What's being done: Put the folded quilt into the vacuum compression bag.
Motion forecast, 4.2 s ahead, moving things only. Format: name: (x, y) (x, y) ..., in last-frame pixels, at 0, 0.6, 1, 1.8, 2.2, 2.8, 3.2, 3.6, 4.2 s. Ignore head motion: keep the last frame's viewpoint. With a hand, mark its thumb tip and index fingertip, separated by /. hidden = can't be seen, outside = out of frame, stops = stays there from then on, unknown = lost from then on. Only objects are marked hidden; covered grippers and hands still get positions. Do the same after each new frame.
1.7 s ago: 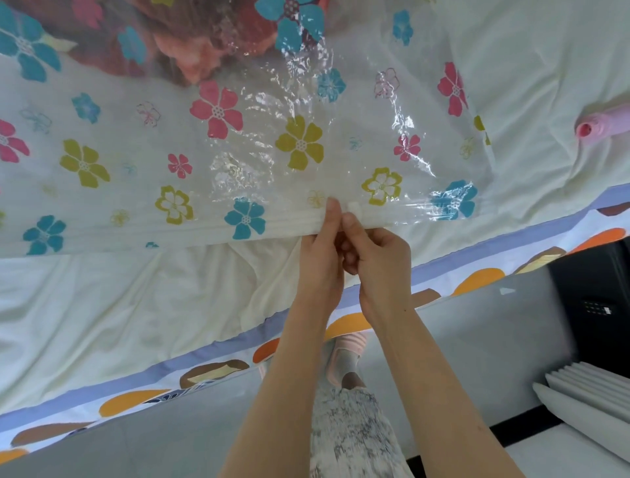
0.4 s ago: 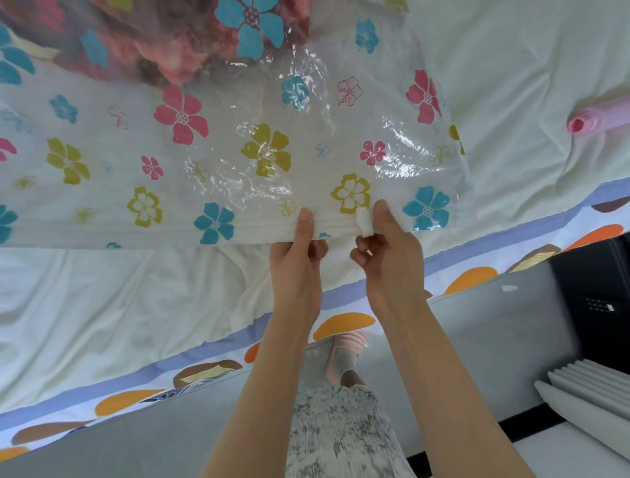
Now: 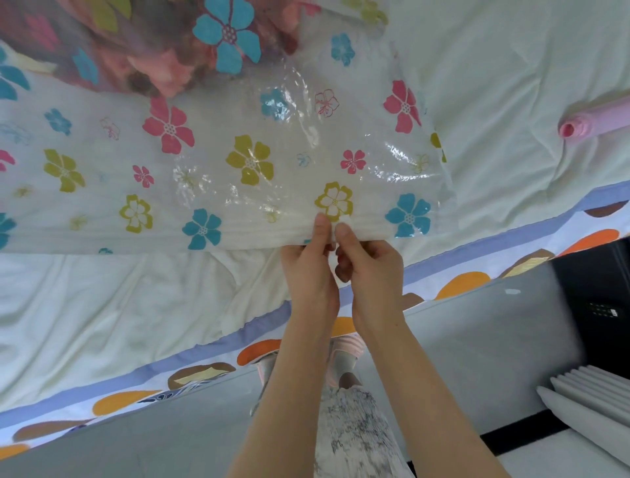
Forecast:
flower-printed vacuum bag with quilt: (162, 69) (158, 73) (160, 70) (154, 67) (155, 65) (154, 60) (152, 58) (153, 59) (166, 54)
small white sealing clip: (338, 231) (347, 225) hidden hidden hidden hidden hidden (459, 224) (432, 220)
left hand: (322, 218)/(328, 218) (329, 215)/(344, 238) (332, 214)/(337, 256) (327, 214)/(327, 232) (358, 215)/(358, 212) (388, 214)/(381, 204) (385, 217)/(374, 214) (384, 215)/(367, 212) (301, 226)/(296, 221)
right hand: (340, 223)/(339, 249) (343, 223)/(344, 261) (357, 218)/(349, 253) (396, 215)/(394, 248) (408, 206)/(399, 225) (408, 210)/(403, 226) (414, 212)/(414, 232) (428, 209)/(429, 226) (390, 217)/(391, 226)

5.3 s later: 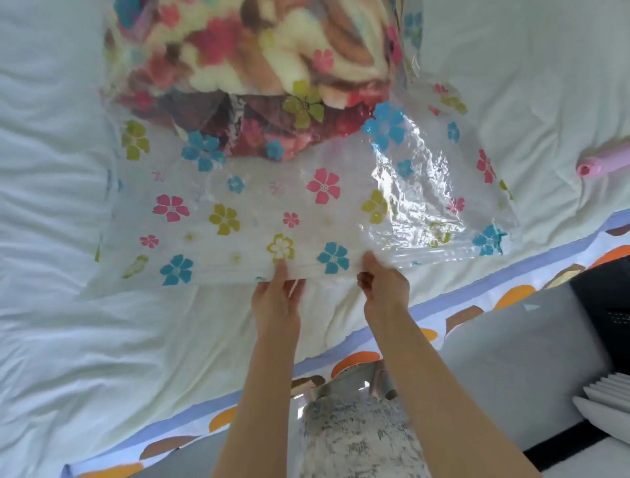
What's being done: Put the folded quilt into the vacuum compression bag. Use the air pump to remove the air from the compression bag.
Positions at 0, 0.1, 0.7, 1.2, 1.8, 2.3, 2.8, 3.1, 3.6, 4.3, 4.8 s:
flower-printed vacuum bag with quilt: (276, 89) (279, 88) (239, 85) (239, 85) (224, 94) (270, 97) (269, 85) (271, 77) (279, 65) (284, 40) (283, 7)
pink hand air pump: (610, 160) (610, 160) (610, 160) (621, 156) (532, 91) (443, 47) (430, 58) (429, 43) (412, 22) (412, 46) (482, 63)
round white valve cap: hidden outside outside outside outside (333, 20) (334, 18) outside outside outside outside
left hand: (286, 263)/(289, 263) (267, 265)/(270, 269) (533, 162)/(547, 161) (610, 89)/(617, 87) outside (325, 4)/outside outside outside outside outside outside
right hand: (361, 255)/(362, 264) (365, 254)/(365, 263) (590, 223)/(589, 227) (627, 188)/(619, 167) (532, 72)/(541, 48) outside (410, 19)/outside outside outside outside outside

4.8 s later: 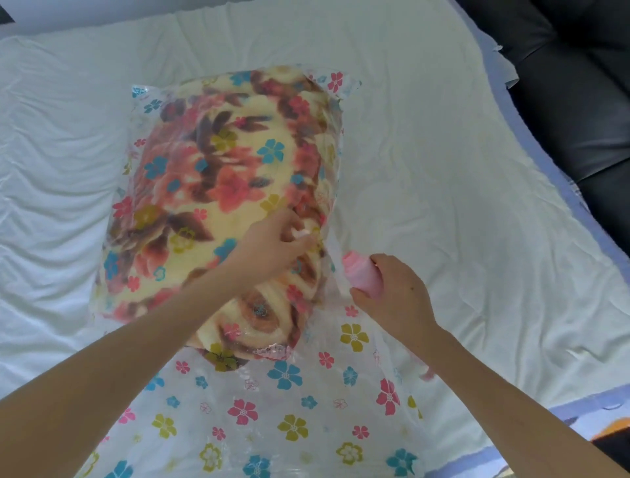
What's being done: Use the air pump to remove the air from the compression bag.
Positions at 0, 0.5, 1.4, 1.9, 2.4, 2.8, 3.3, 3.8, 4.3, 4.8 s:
pink hand air pump: (384, 301) (475, 320) (309, 235) (274, 252) (265, 247) (277, 238) (255, 234) (238, 246) (245, 231) (236, 235)
round white valve cap: (300, 234) (393, 270) (394, 276) stops
left hand: (314, 231)/(304, 230) (407, 266)/(390, 258) (238, 302)/(252, 274) (254, 308)/(267, 282) (248, 298)/(249, 294) (266, 295)/(251, 252) (268, 275)/(261, 248) (229, 263)/(245, 226) (258, 267)/(261, 240) (260, 262)/(252, 225)
right hand: (354, 288)/(366, 272) (443, 289)/(456, 283) (317, 260)/(301, 231) (267, 261)/(279, 251) (258, 257)/(275, 247) (261, 259)/(251, 253) (214, 271)/(188, 203) (221, 210)/(253, 209) (205, 241)/(213, 186) (202, 228)/(194, 180)

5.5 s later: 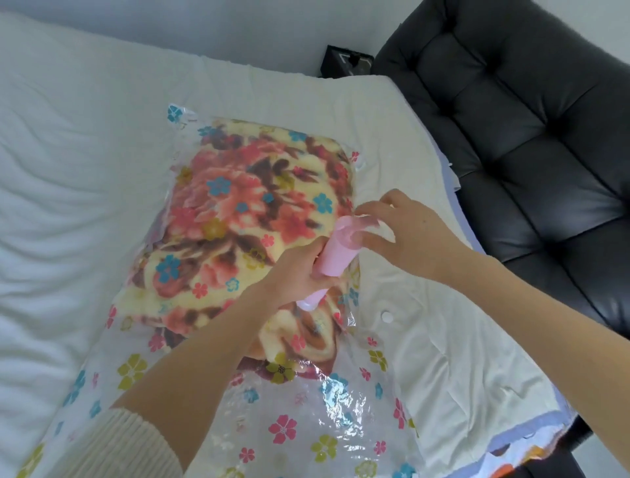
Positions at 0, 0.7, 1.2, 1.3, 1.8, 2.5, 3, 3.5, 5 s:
pink hand air pump: (335, 256) (339, 266) (328, 282) (337, 276) (344, 270) (341, 277) (332, 287) (346, 277) (348, 274)
left hand: (342, 281)/(331, 244) (342, 290)/(332, 252) (336, 304)/(329, 274) (339, 301)/(332, 271) (338, 295)/(331, 266) (333, 302)/(327, 278) (341, 311)/(329, 289) (334, 302)/(328, 285) (337, 300)/(329, 282)
right hand: (354, 225)/(358, 215) (411, 144)/(403, 155) (350, 256)/(351, 230) (362, 240)/(360, 211) (411, 185)/(410, 180) (433, 191)/(414, 180) (355, 268)/(350, 252) (426, 199)/(405, 189) (427, 196)/(411, 187)

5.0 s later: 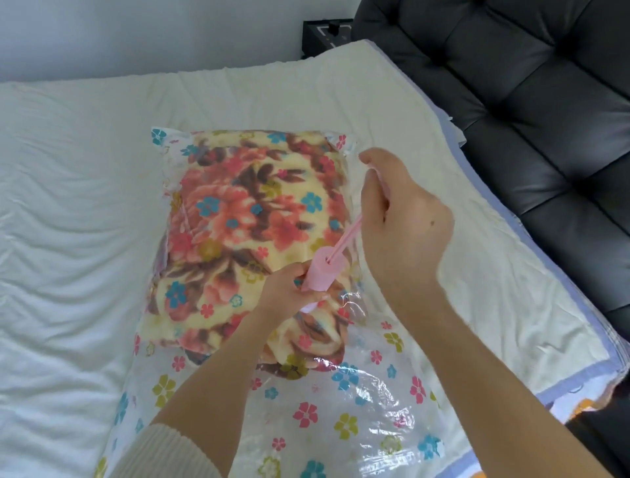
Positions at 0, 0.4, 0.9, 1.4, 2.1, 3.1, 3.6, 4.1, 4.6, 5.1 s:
pink hand air pump: (323, 271) (321, 278) (317, 281) (317, 275) (318, 275) (318, 272) (321, 278) (312, 289) (319, 279) (313, 282)
right hand: (370, 184)/(356, 175) (349, 224)/(340, 209) (326, 245)/(320, 230) (355, 196)/(340, 182) (360, 187)/(343, 177) (346, 199)/(333, 195) (355, 205)/(342, 195) (320, 255)/(311, 243) (349, 206)/(338, 197) (333, 245)/(324, 231)

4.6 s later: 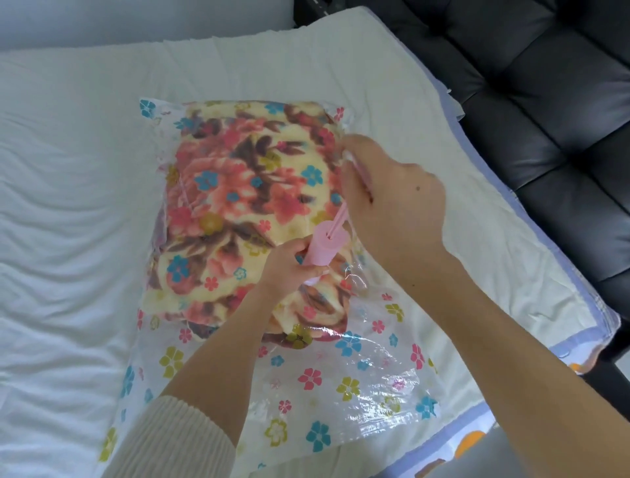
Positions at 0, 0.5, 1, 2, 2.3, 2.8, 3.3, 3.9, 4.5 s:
pink hand air pump: (325, 246) (318, 252) (320, 249) (314, 253) (323, 245) (315, 254) (324, 244) (314, 254) (326, 247)
right hand: (359, 166)/(347, 158) (340, 210)/(331, 197) (335, 215)/(330, 205) (320, 234)/(321, 216) (358, 176)/(346, 163) (329, 230)/(326, 217) (367, 167)/(355, 159) (332, 231)/(330, 216) (373, 169)/(355, 159)

